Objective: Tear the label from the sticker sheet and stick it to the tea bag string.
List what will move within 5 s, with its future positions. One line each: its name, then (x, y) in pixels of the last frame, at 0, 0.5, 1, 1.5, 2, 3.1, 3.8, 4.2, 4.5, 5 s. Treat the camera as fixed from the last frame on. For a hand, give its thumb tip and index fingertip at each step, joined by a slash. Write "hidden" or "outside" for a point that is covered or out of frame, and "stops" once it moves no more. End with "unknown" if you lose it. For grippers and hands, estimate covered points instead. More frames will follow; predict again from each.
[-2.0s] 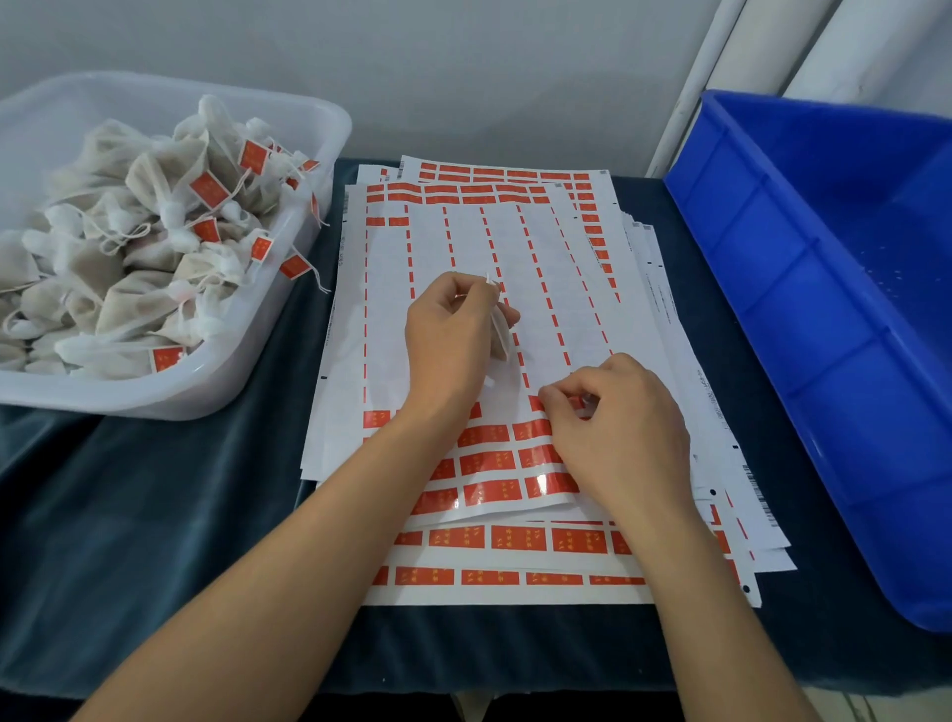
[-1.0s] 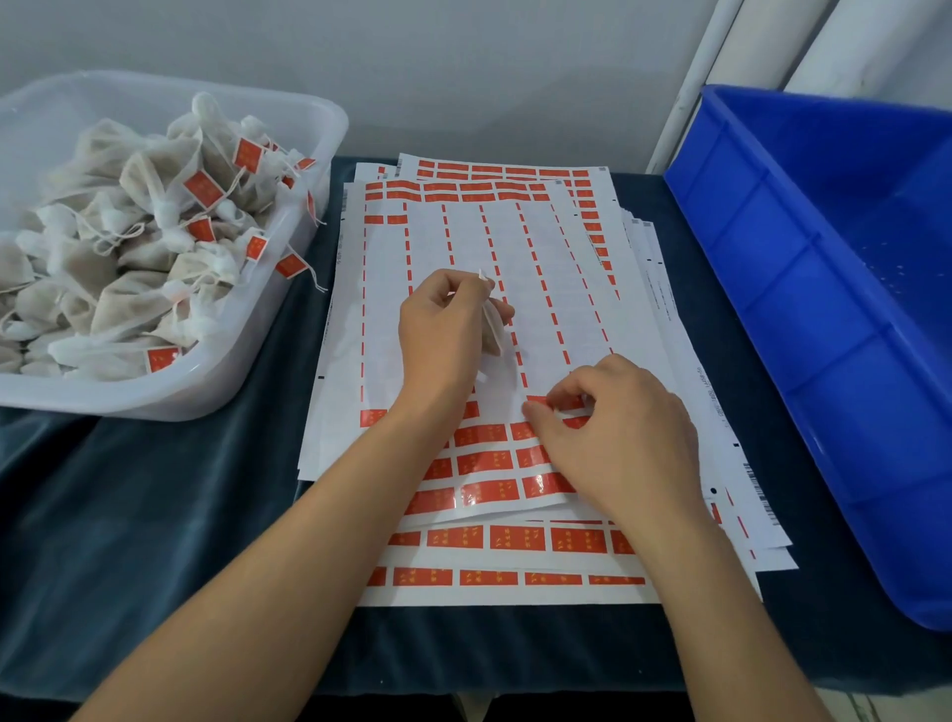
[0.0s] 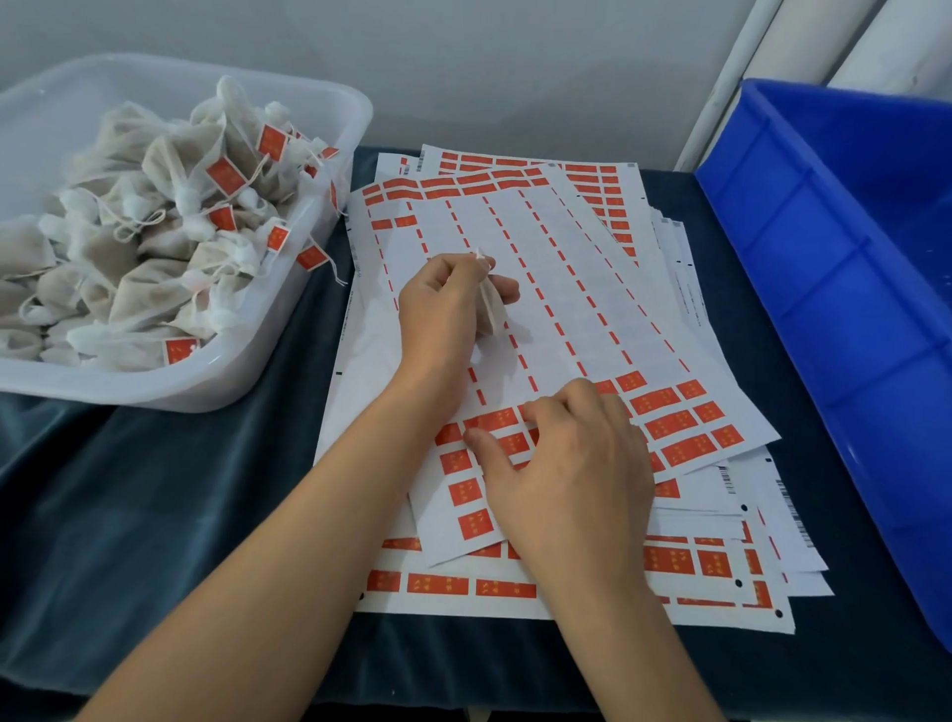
right hand: (463, 431)/(526, 421) (484, 410)/(522, 401) (463, 434)/(512, 428) (480, 400)/(508, 406) (480, 407)/(512, 398) (467, 411)/(499, 414) (485, 406)/(505, 409) (463, 425)/(500, 409) (475, 416)/(500, 401) (479, 438)/(504, 442)

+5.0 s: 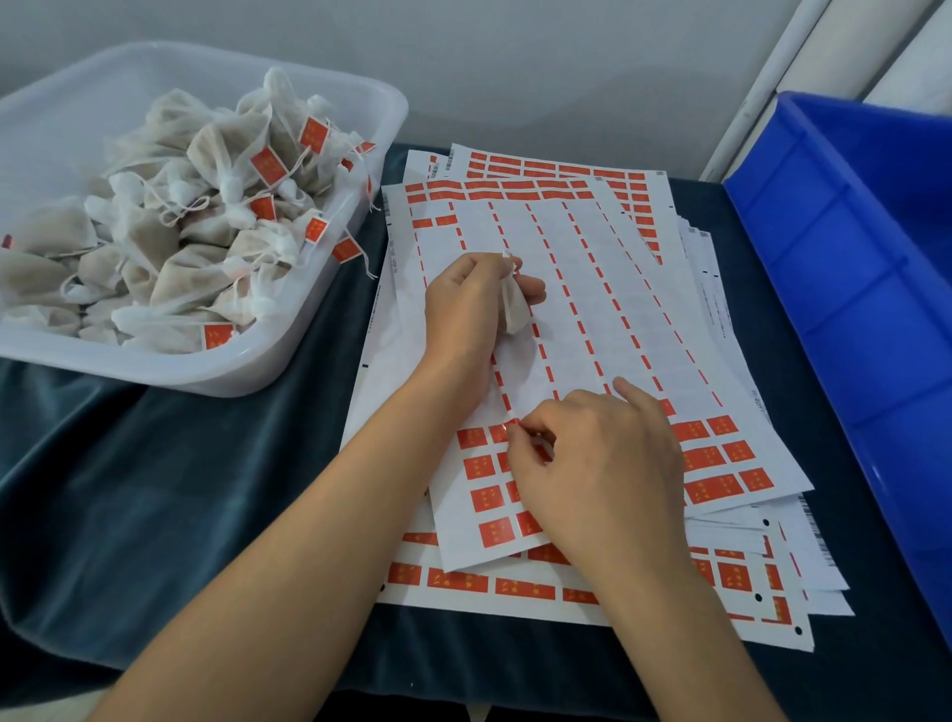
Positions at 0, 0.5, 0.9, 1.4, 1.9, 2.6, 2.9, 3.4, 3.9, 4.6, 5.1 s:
beige tea bag with string: (513, 304) (514, 306) (520, 312) (543, 343) (562, 348) hidden hidden hidden hidden (528, 373) hidden
red sticker label: (521, 430) (536, 427) (626, 337) (618, 262) (621, 283) (625, 279) (617, 285) (609, 292) (605, 294) (589, 292) (587, 289)
left hand: (499, 268)/(521, 267) (499, 269)/(520, 268) (509, 264)/(530, 265) (552, 273)/(560, 282) (571, 277)/(586, 292) (592, 282)/(612, 299) (596, 290)/(615, 307) (590, 285)/(612, 304) (593, 283)/(611, 312) (582, 277)/(593, 307) (581, 273)/(591, 302)
right hand: (502, 437)/(527, 442) (517, 419)/(536, 424) (646, 317)/(636, 332) (606, 277)/(607, 262) (626, 281)/(623, 267) (630, 271)/(614, 264) (624, 276)/(609, 273) (617, 277)/(605, 272) (618, 276)/(606, 260) (613, 286)/(601, 288) (635, 271)/(608, 280)

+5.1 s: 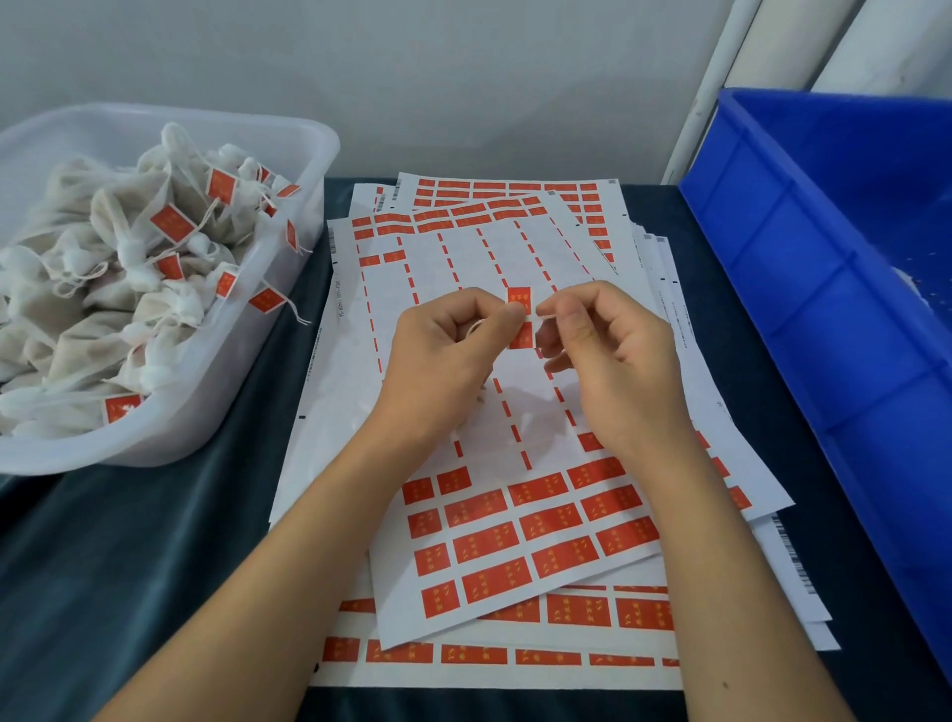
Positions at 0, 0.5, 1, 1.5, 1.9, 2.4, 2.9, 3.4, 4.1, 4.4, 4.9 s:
red sticker label: (519, 317) (531, 324) (539, 329) (529, 331) (534, 342) (528, 344) stops
left hand: (513, 300)/(526, 330) (524, 308)/(540, 327) (543, 339)/(537, 322) (531, 334)/(528, 309) (534, 329)/(528, 326) (528, 328)/(525, 330) (532, 327)/(528, 329) (525, 334)/(523, 342) (518, 324)/(521, 340) (525, 330)/(522, 342) (524, 332)/(525, 343)
right hand: (564, 294)/(540, 306) (539, 315)/(537, 319) (547, 320)/(542, 321) (548, 319)/(551, 315) (551, 311)/(546, 310) (543, 313)/(542, 315) (540, 315)/(541, 317) (539, 314)/(537, 312) (535, 330)/(530, 327) (539, 323)/(534, 328) (537, 329)/(534, 336)

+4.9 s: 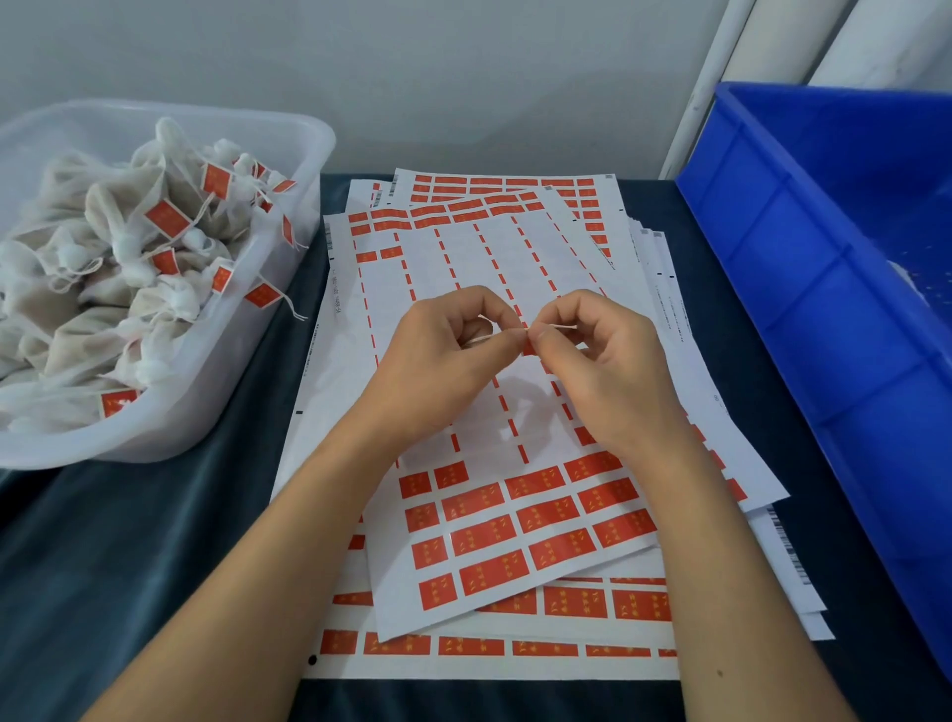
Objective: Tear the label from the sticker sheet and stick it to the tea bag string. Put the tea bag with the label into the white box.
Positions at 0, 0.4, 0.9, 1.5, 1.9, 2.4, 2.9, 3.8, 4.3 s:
red sticker label: (528, 344) (528, 344) (522, 349) (527, 347) (531, 344) (518, 338) (417, 314) hidden hidden
left hand: (521, 327)/(522, 337) (516, 323)/(519, 335) (511, 327)/(521, 341) (508, 327)/(520, 338) (515, 325)/(522, 336) (516, 342)/(508, 339) (403, 280)/(391, 289) (147, 115)/(115, 41) (512, 366)/(475, 319)
right hand: (533, 323)/(530, 330) (532, 325)/(530, 331) (528, 328)/(520, 337) (534, 327)/(529, 335) (540, 323)/(535, 336) (540, 315)/(531, 321) (410, 374)/(428, 272) (328, 440)/(311, 355) (494, 293)/(505, 244)

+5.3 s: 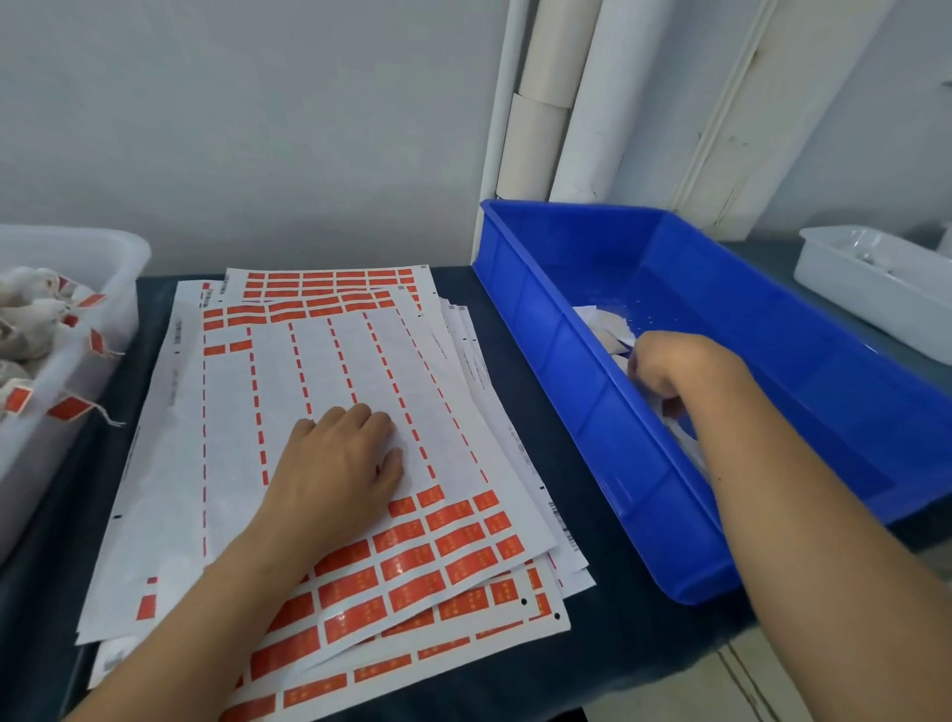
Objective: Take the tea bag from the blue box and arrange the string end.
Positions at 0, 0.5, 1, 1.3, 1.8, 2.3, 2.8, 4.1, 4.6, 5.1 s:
white tea bag with string: hidden hidden (641, 372) (624, 330) (379, 425) (345, 405) (354, 419) (350, 403) stops
left hand: (409, 445)/(394, 426) (407, 444)/(393, 421) (408, 442)/(394, 420) (410, 441)/(398, 415) (389, 397)/(392, 405) (335, 376)/(345, 402) (372, 394)/(380, 423) (360, 389)/(355, 406) (377, 402)/(370, 415) (378, 413)/(370, 407)
right hand: (654, 402)/(646, 387) (657, 390)/(619, 371) (654, 337)/(609, 326) (644, 273)/(589, 267) (380, 362)/(324, 358) (362, 374)/(360, 372) (354, 373)/(354, 366) (391, 349)/(376, 348) (365, 366)/(365, 373) (378, 361)/(367, 363)

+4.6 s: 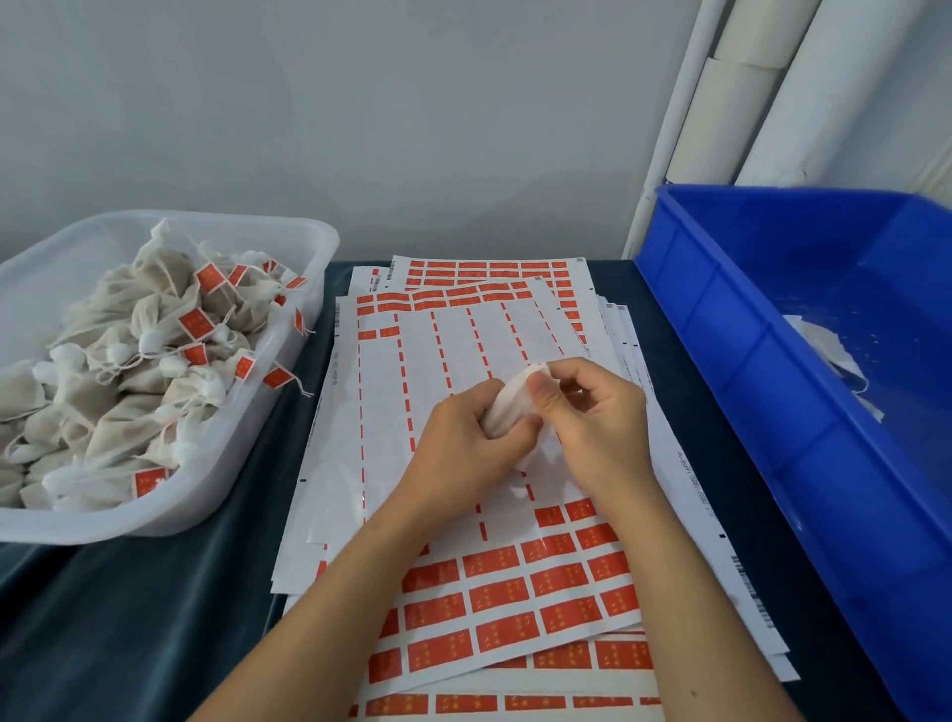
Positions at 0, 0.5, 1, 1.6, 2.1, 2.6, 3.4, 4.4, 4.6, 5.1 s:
white tea bag with string: (512, 403) (517, 405) (506, 423) (544, 416) (492, 398) (508, 423) (511, 414) (488, 403) (496, 410) (500, 394)
left hand: (541, 407)/(531, 419) (540, 418)/(532, 410) (543, 417)/(553, 384) (542, 403)/(549, 446) (495, 361)/(527, 364) (532, 412)/(540, 442) (531, 405)/(536, 405) (507, 393)/(516, 406) (514, 399)/(526, 416) (509, 378)/(525, 409)
right hand: (537, 369)/(533, 375) (549, 363)/(537, 364) (508, 386)/(507, 378) (586, 348)/(572, 361) (552, 361)/(548, 378) (521, 386)/(525, 396) (534, 380)/(523, 393) (512, 387)/(509, 375) (519, 392)/(518, 392) (522, 387)/(524, 377)

